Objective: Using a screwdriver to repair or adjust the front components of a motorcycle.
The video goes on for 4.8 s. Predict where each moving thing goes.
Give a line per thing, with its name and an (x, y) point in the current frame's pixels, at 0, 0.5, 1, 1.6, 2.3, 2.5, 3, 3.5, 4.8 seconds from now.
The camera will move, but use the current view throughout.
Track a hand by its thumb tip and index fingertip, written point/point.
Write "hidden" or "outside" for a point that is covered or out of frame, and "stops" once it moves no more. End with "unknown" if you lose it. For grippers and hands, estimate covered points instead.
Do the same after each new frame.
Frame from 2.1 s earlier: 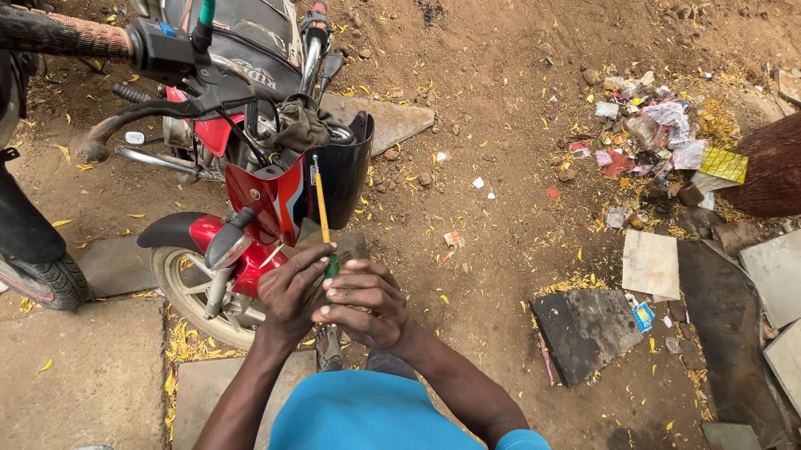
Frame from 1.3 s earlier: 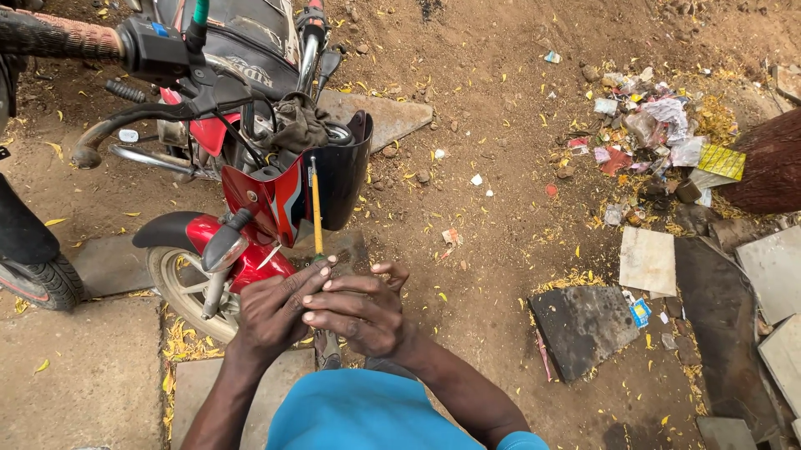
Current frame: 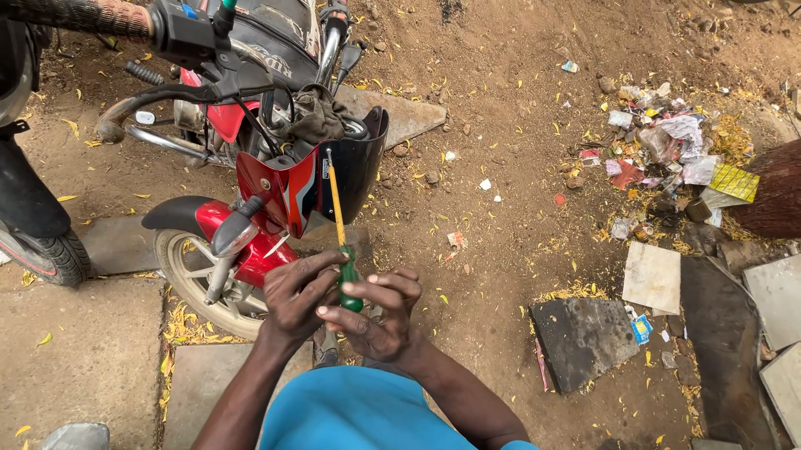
long screwdriver with yellow shaft and green handle: (340, 229) (343, 227) (340, 229) (350, 236) (393, 286) (397, 290) (395, 292) (408, 311) (395, 430)
left hand: (352, 285)/(347, 268) (356, 279)/(351, 262) (353, 277)/(347, 263) (362, 283)/(356, 270) (329, 151)/(328, 147) (334, 151)/(331, 150) (338, 151)/(336, 153) (338, 146)/(340, 144) (344, 143)/(340, 123)
right hand: (334, 307)/(326, 310) (346, 299)/(334, 305) (334, 322)/(329, 315) (373, 216)/(349, 206) (387, 264)/(366, 259) (395, 270)/(375, 263) (392, 277)/(373, 270) (406, 297)/(390, 287) (394, 421)/(391, 406)

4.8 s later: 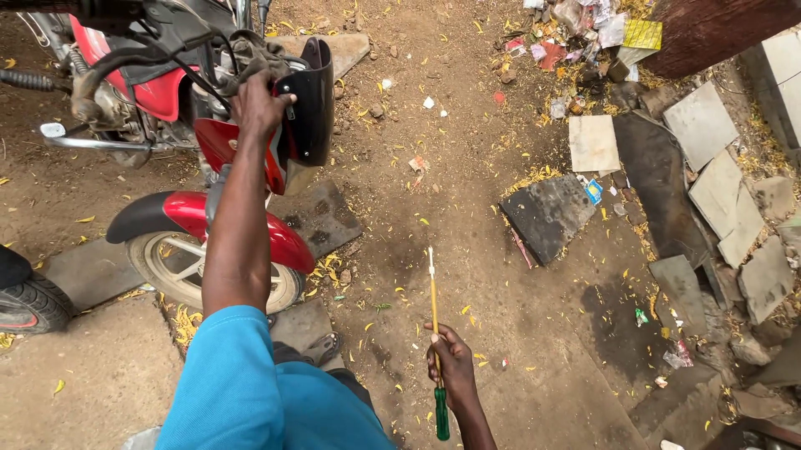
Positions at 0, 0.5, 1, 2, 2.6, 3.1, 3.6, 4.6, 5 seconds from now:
long screwdriver with yellow shaft and green handle: (437, 342) (412, 331) (419, 326) (403, 252) (388, 226) (385, 214) stops
right hand: (433, 336)/(425, 326) (408, 335)/(401, 326) (414, 329)/(408, 321) (393, 249)/(401, 251) (381, 212)/(386, 211) (377, 204)/(382, 201) stops

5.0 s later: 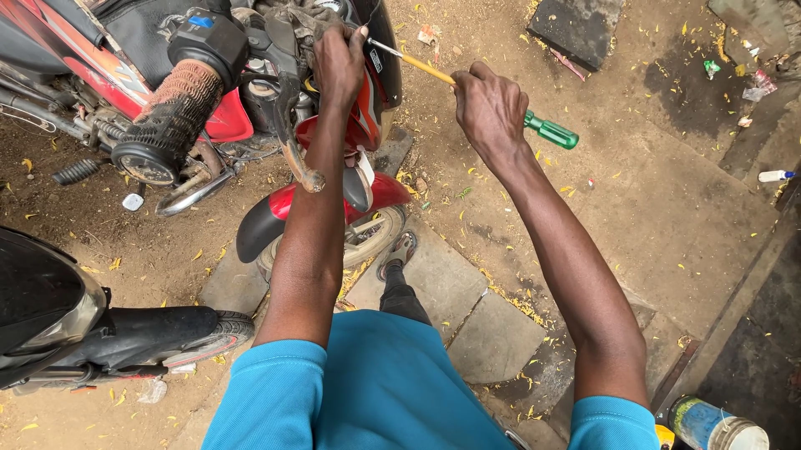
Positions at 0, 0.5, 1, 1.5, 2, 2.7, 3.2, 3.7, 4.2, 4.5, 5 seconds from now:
long screwdriver with yellow shaft and green handle: (474, 90) (471, 94) (475, 94) (473, 91) (478, 87) (478, 91) (473, 97) (476, 95) (472, 103) (453, 111) (382, 89)
left hand: (359, 31)/(358, 46) (358, 30)/(358, 44) (359, 30)/(358, 43) (361, 28)/(359, 45) (359, 30)/(359, 45) (359, 39)/(358, 51) (357, 42)/(358, 51) (357, 43)/(358, 51) (361, 44)/(360, 53) (359, 44)/(357, 56) (356, 67)/(354, 63)
right hand: (460, 84)/(459, 76) (457, 90)/(454, 83) (463, 86)/(460, 80) (460, 88)/(458, 80) (461, 81)/(464, 72) (449, 84)/(452, 80) (443, 83)/(447, 83) (447, 79)/(446, 77) (445, 83)/(436, 71) (439, 89)/(442, 79) (371, 70)/(377, 73)

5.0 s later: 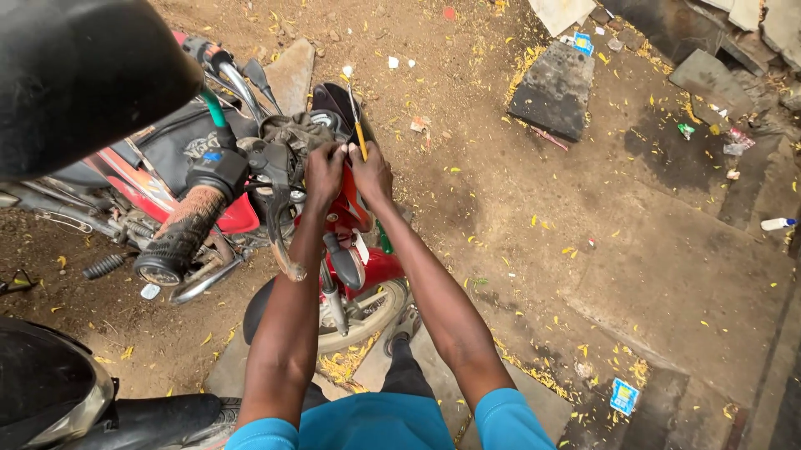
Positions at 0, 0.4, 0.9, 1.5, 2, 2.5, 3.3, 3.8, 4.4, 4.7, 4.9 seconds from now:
long screwdriver with yellow shaft and green handle: (367, 162) (366, 160) (366, 167) (362, 162) (361, 170) (361, 171) (448, 228) (476, 271) (439, 242) (427, 213) (422, 200)
left hand: (341, 148)/(341, 144) (341, 148)/(343, 143) (341, 149)/(342, 142) (338, 147)/(335, 144) (335, 151)/(334, 146) (337, 157)/(337, 150) (345, 165)/(331, 147) (337, 162)/(331, 150) (340, 153)/(330, 139) stops
right hand: (355, 149)/(363, 149) (357, 148)/(362, 145) (355, 149)/(360, 146) (352, 152)/(358, 144) (351, 153)/(354, 155) (356, 155)/(357, 151) (440, 223)/(439, 214) (486, 295)/(478, 271) (453, 286)/(453, 251) (455, 247)/(452, 225) (454, 233)/(449, 216)

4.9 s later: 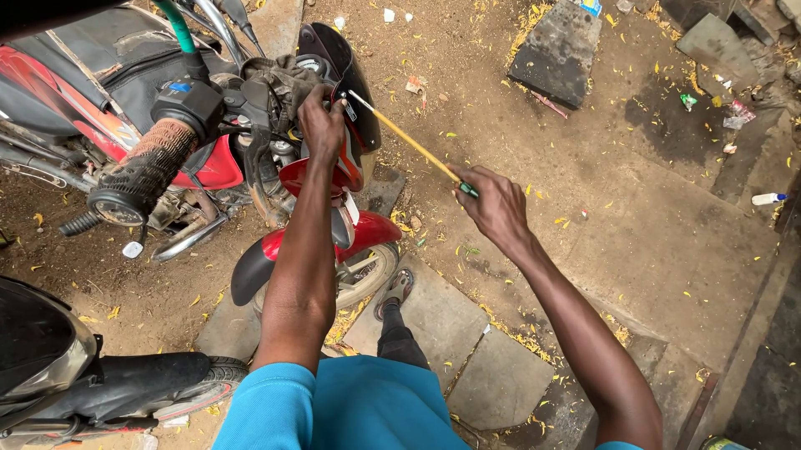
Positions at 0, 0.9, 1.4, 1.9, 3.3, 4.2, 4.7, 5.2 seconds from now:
long screwdriver with yellow shaft and green handle: (428, 155) (428, 154) (431, 149) (439, 136) (438, 132) (434, 123) (446, 90) (452, 90)
left hand: (341, 104)/(336, 93) (341, 106)/(336, 95) (342, 107)/(337, 98) (342, 107)/(336, 97) (339, 107)/(332, 100) (342, 108)/(328, 94) (347, 85)/(353, 70) (357, 86)/(360, 68)
right hand: (460, 190)/(455, 172) (460, 191)/(453, 166) (474, 176)/(464, 159) (474, 149)/(469, 133) (472, 146)/(470, 131) (466, 138)/(480, 127) (496, 110)/(498, 90) (502, 94)/(498, 75)

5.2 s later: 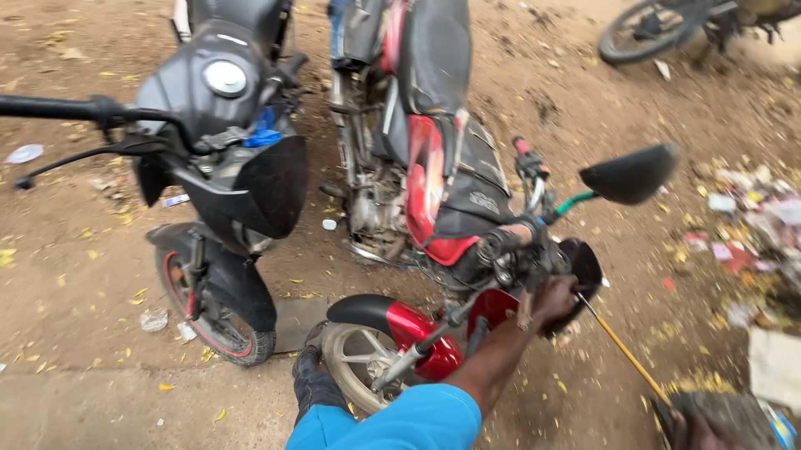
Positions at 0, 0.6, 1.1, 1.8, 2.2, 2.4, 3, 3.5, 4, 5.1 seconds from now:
long screwdriver with yellow shaft and green handle: (636, 365) (643, 390) (647, 384) (635, 386) (610, 394) (623, 408) outside outside outside outside
left hand: (563, 294)/(575, 287) (553, 297)/(557, 285) (553, 293)/(555, 278) (547, 295)/(548, 278) (545, 295)/(548, 283) (544, 295)/(550, 282) (534, 295)/(538, 293) (536, 281)/(537, 285) (533, 266)/(538, 269) (492, 403)/(483, 404)
right hand: (680, 410)/(688, 394) (676, 439)/(666, 416) (675, 427)/(672, 402) (659, 433)/(674, 421) (653, 435)/(648, 423) outside outside outside outside outside

